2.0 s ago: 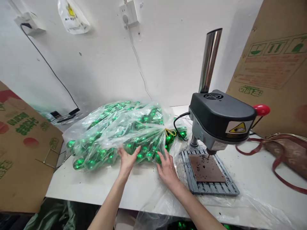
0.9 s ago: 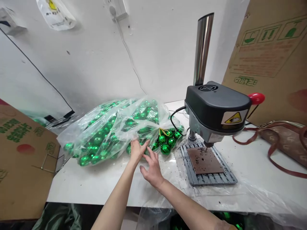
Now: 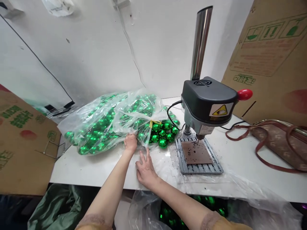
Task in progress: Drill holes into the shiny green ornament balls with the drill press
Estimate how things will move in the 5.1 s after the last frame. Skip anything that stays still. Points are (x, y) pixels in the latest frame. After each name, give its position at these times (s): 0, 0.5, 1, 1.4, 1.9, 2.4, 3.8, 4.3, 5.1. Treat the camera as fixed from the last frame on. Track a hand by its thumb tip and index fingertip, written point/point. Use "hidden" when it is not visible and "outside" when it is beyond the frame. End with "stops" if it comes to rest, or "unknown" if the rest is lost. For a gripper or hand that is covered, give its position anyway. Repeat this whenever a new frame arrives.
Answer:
wide open clear plastic bag of green balls: (194, 210) (194, 210) (202, 223) (206, 223) (203, 224) (202, 218) stops
drill press lever with red knob: (244, 95) (244, 95) (244, 95) (244, 95) (244, 95) (244, 95) (244, 95) (245, 98) (246, 102)
shiny green ornament ball: hidden hidden hidden hidden hidden (169, 148) (189, 143) (194, 146) (197, 147)
left hand: (136, 135)/(136, 138) (140, 151)/(136, 145) outside outside outside (171, 156)/(171, 150) (191, 143)/(185, 135) (200, 150)/(193, 139) (203, 153)/(194, 141)
right hand: (139, 172)/(136, 166) (155, 184)/(150, 178) unknown

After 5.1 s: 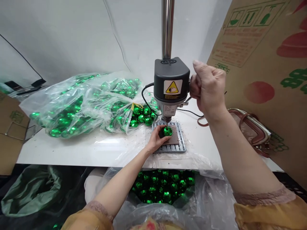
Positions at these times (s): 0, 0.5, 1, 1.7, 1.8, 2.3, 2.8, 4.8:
drill press lever with red knob: (196, 84) (194, 109) (193, 113) (194, 105) (194, 104) (194, 95) (195, 95) (194, 111)
shiny green ornament ball: (167, 132) (167, 132) (168, 132) (167, 132) (168, 132) (161, 180) hidden hidden
shiny green ornament ball: hidden hidden hidden hidden hidden hidden (148, 120) (167, 132)
left hand: (171, 137)/(167, 127) (171, 137)/(167, 126) (171, 137)/(167, 126) (171, 137)/(167, 127) (171, 136)/(167, 127) (170, 196)/(170, 177) (152, 125)/(154, 119) (171, 136)/(167, 126)
right hand: (196, 55)/(200, 84) (197, 94)/(201, 118) (193, 109)/(201, 125) unknown

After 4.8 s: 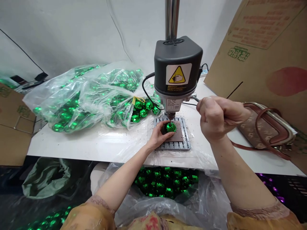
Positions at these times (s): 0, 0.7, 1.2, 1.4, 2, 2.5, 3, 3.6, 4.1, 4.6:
drill press lever with red knob: (204, 106) (203, 111) (208, 86) (207, 87) (208, 89) (208, 89) (209, 89) (212, 90) (212, 90) (205, 105)
shiny green ornament ball: (170, 128) (171, 128) (164, 181) hidden hidden hidden hidden hidden hidden hidden
shiny green ornament ball: hidden hidden hidden hidden (157, 110) (155, 111) (155, 121) (167, 125) (170, 127) (171, 128)
left hand: (175, 133)/(170, 122) (175, 132)/(170, 122) (169, 194)/(169, 174) (157, 144)/(158, 141) (159, 113)/(158, 107) (159, 115)/(157, 109) (154, 117)/(151, 116) (169, 127)/(165, 118) (175, 132)/(170, 123) (175, 132)/(170, 123)
right hand: (207, 100)/(213, 120) (199, 108)/(210, 125) (210, 61)/(212, 92) (212, 61)/(214, 92) (211, 66)/(212, 97) (211, 68)/(213, 97) (212, 68)/(214, 98) (219, 64)/(215, 96) (215, 67)/(214, 97) (209, 95)/(214, 118)

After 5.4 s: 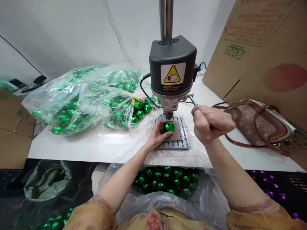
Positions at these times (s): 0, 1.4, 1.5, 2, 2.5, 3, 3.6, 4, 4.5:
drill press lever with red knob: (199, 112) (202, 85) (202, 85) (207, 87) (206, 86) (206, 88) (201, 100) (200, 105) (200, 107)
shiny green ornament ball: hidden (145, 110) (147, 114) (163, 122) (167, 126) stops
left hand: (174, 131)/(168, 122) (148, 114)/(145, 108) (149, 111)/(147, 108) (165, 122)/(159, 118) (172, 130)/(166, 120) (174, 132)/(167, 122) stops
right hand: (194, 113)/(209, 128) (205, 62)/(206, 92) (205, 63)/(207, 92) (209, 60)/(211, 93) (202, 58)/(211, 92) (212, 63)/(210, 94) (205, 90)/(211, 114) (201, 99)/(209, 118) (194, 110)/(211, 124)

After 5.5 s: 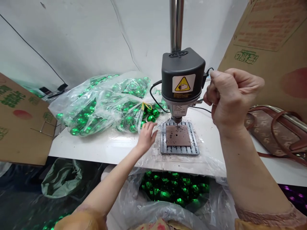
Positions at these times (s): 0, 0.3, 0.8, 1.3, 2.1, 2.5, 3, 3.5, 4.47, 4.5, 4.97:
drill press lever with red knob: (212, 93) (212, 92) (215, 93) (216, 93) (212, 108) (210, 114) (213, 91) (212, 92) (215, 92) (215, 92) (215, 95)
shiny green ornament ball: (151, 119) (153, 117) (173, 128) (179, 131) (179, 130) (179, 130) (175, 166) hidden hidden hidden hidden
shiny green ornament ball: hidden hidden hidden hidden hidden hidden (160, 112) (155, 112) (176, 129) (177, 129) (181, 130)
left hand: (157, 131)/(159, 126) (157, 120)/(157, 115) (173, 129)/(169, 123) (182, 136)/(177, 125) (182, 137)/(177, 126) (182, 137)/(177, 126) (180, 179)/(176, 161) (158, 113)/(157, 110) (176, 133)/(172, 123) (176, 134)/(172, 123) (183, 137)/(177, 125)
right hand: (211, 71)/(219, 97) (210, 72)/(218, 97) (216, 67)/(220, 97) (217, 69)/(221, 98) (214, 101)/(221, 121) (206, 116)/(221, 132) (210, 70)/(220, 95) (212, 71)/(218, 97) (219, 69)/(221, 95) (220, 69)/(221, 95) (221, 74)/(221, 100)

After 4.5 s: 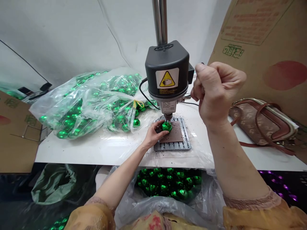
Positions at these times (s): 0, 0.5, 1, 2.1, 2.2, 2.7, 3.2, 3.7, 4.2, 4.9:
drill press lever with red knob: (199, 88) (199, 91) (198, 105) (197, 106) (198, 97) (196, 92) (198, 93) (199, 93) (200, 93) (198, 102)
shiny green ornament ball: (136, 123) (136, 123) (136, 123) (136, 123) (136, 123) (136, 123) (143, 121) (163, 127) (169, 129) (170, 128)
left hand: (169, 131)/(165, 121) (175, 134)/(169, 123) (175, 134)/(169, 123) (175, 133)/(169, 123) (174, 133)/(167, 123) (155, 149)/(156, 142) (147, 125)/(145, 117) (164, 127)/(162, 122) (172, 132)/(169, 122) (175, 133)/(169, 122)
right hand: (202, 64)/(206, 91) (203, 69)/(206, 95) (199, 96)/(207, 117) (195, 97)/(202, 117) (197, 81)/(204, 105) (198, 72)/(206, 99) (197, 74)/(206, 99) (199, 72)/(207, 99) (203, 74)/(200, 97) (200, 88)/(208, 112)

